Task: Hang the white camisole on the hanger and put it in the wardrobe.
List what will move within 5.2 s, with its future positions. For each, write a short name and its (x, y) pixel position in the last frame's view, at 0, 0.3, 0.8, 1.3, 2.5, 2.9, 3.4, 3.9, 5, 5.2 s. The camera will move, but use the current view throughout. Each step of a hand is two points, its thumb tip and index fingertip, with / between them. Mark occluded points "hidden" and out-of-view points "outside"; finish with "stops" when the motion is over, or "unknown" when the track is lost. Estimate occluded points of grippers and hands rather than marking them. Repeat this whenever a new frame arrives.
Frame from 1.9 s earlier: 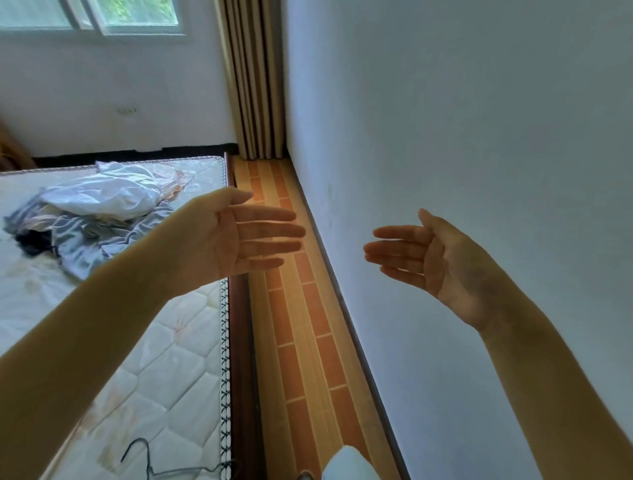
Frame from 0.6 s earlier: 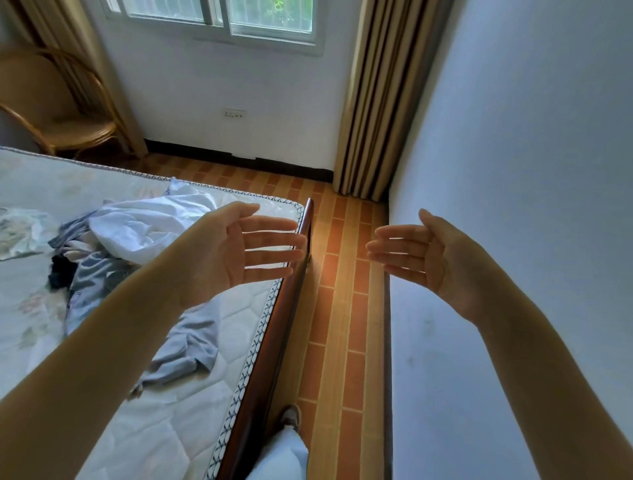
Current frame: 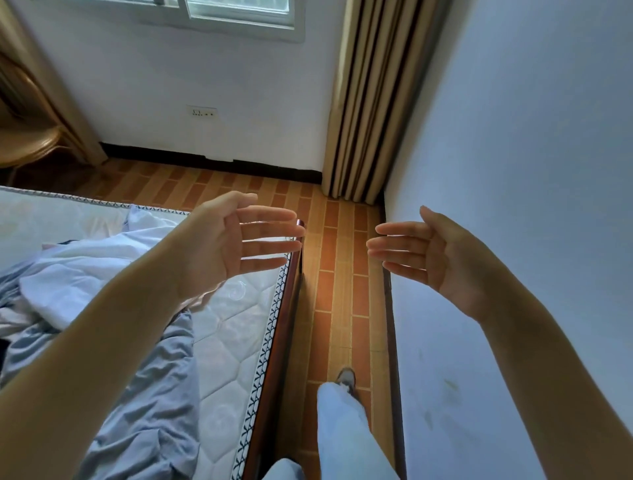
left hand: (257, 201)/(291, 220) (302, 122)/(328, 141) (341, 67)/(360, 85) (311, 17)/(327, 32) (225, 7)/(239, 11) (186, 17)/(197, 21) (90, 20)/(107, 19) (5, 2)/(23, 9) outside outside
right hand: (418, 212)/(377, 235) (416, 131)/(384, 150) (426, 71)/(401, 86) (377, 19)/(359, 33) outside/(246, 10) (197, 2)/(199, 20) (108, 3)/(112, 18) outside/(33, 3) outside outside

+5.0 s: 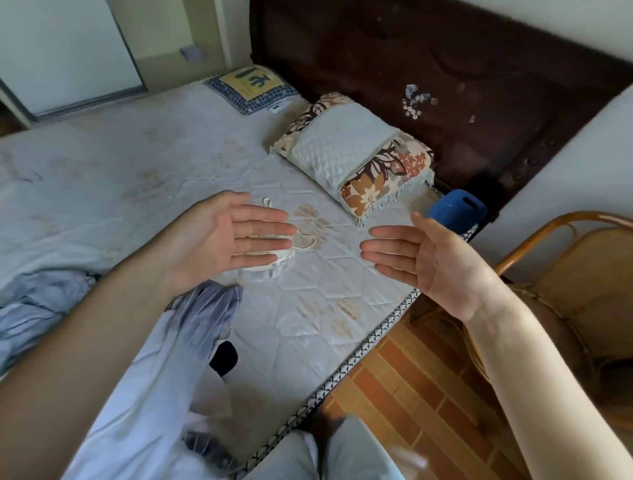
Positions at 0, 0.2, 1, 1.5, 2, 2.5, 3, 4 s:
white camisole with furry bear: (269, 259) (269, 259) (269, 259) (251, 236) (265, 236) (275, 180) (289, 115) outside
left hand: (254, 200)/(288, 220) (248, 193)/(277, 211) (293, 211)/(290, 210) (276, 224)/(268, 209) (261, 198)/(262, 203) (234, 138)/(238, 138) (198, 39)/(203, 41) unknown
right hand: (410, 215)/(369, 234) (377, 192)/(347, 211) (313, 210)/(311, 211) (293, 233)/(290, 226) (293, 218)/(298, 217) (283, 155)/(286, 153) (288, 45)/(306, 33) outside

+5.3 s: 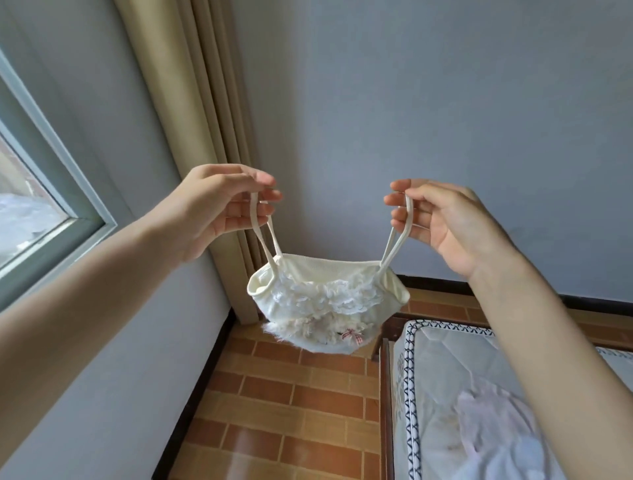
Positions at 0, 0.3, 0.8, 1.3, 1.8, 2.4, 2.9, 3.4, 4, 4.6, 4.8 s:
white camisole with furry bear: (326, 305) (350, 253) (355, 173) (371, 147) (410, 107) (493, 99) (543, 114) outside outside outside outside
left hand: (268, 183)/(276, 185) (305, 164)/(315, 152) (343, 105)/(353, 97) (365, 100)/(377, 92) (425, 64)/(435, 60) (527, 56)/(532, 55) (602, 64)/(608, 64) outside outside outside outside
right hand: (406, 193)/(390, 187) (428, 171)/(417, 163) (422, 111)/(415, 103) (424, 103)/(420, 98) (466, 75)/(461, 71) (559, 69)/(557, 64) (625, 88)/(622, 83) outside outside outside outside

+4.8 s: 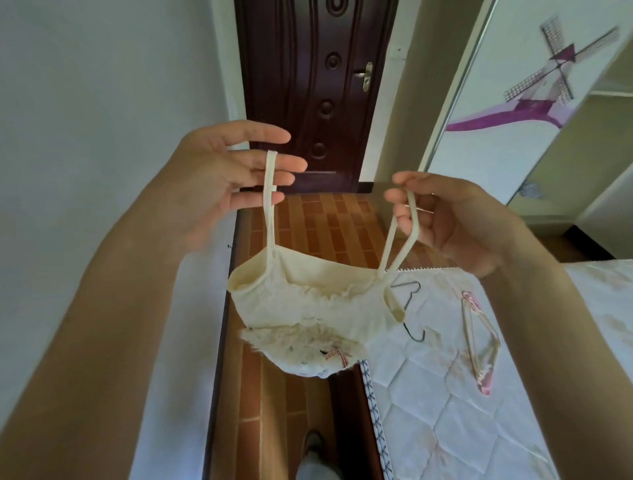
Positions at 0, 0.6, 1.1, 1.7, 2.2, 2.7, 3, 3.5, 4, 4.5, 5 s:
white camisole with furry bear: (311, 312) (305, 161) (289, 117) (325, 101) (385, 86) (441, 106) (460, 117) (458, 156) (448, 203) (446, 244) (442, 269)
left hand: (261, 182)/(290, 140) (260, 99)/(279, 78) (280, 67)/(291, 54) (325, 63)/(335, 55) (389, 61)/(400, 57) (463, 83)/(472, 80) (492, 101)/(498, 99) (493, 150)/(498, 150) (477, 200)/(479, 203) (479, 246)/(474, 249) (478, 287)/(474, 288)
right hand: (406, 183)/(392, 180) (352, 100)/(344, 96) (333, 68)/(326, 68) (365, 72)/(359, 70) (426, 68)/(421, 66) (485, 94)/(482, 91) (496, 114)/(495, 111) (472, 166)/(474, 162) (448, 221)/(451, 220) (439, 273)/(445, 273) (441, 308)/(447, 313)

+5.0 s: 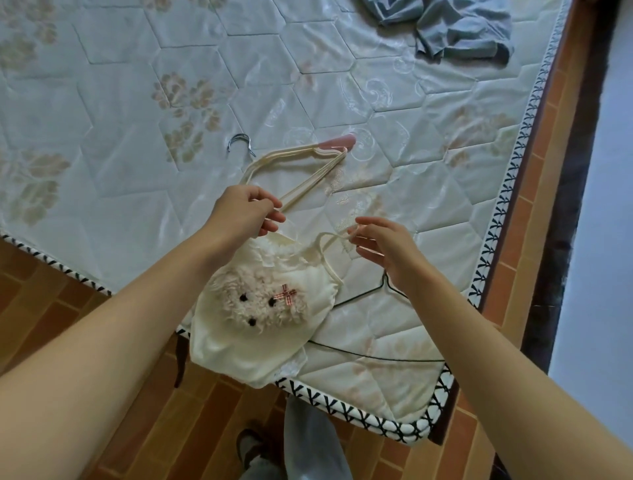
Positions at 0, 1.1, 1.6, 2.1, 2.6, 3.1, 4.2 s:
white camisole with furry bear: (262, 307) (268, 304) outside hidden hidden hidden hidden
black wire hanger: (376, 322) (395, 307) outside hidden hidden hidden hidden
left hand: (263, 206)/(279, 207) (247, 215)/(267, 198) (10, 234)/(9, 147) unknown
right hand: (358, 234)/(354, 221) (390, 272)/(396, 288) (487, 172)/(501, 217) unknown

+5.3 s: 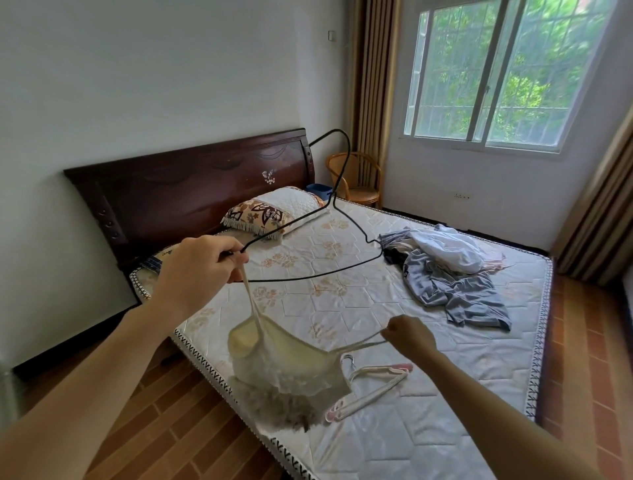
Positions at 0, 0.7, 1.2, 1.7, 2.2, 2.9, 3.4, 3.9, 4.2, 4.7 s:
white camisole with furry bear: (287, 374) (331, 355) (344, 359) (336, 343) (305, 367) (305, 338) (257, 354) (177, 344) (111, 325) (37, 280)
black wire hanger: (321, 240) (329, 246) (342, 259) (342, 260) (330, 254) (296, 236) (221, 249) (129, 241) (60, 219) (15, 205)
left hand: (246, 251)/(249, 260) (249, 268)/(255, 271) (256, 279)/(263, 282) (253, 278)/(260, 280) (250, 273)/(258, 280) (219, 271)/(223, 274) (131, 295)/(127, 298) (13, 291)/(7, 292) outside outside
right hand: (384, 331)/(390, 339) (423, 278)/(428, 286) (429, 243)/(417, 249) (433, 245)/(419, 246) (410, 249)/(407, 252) (347, 219)/(344, 219) (282, 228)/(279, 229) (196, 219)/(195, 222) (132, 201)/(133, 204) (83, 195)/(86, 197)

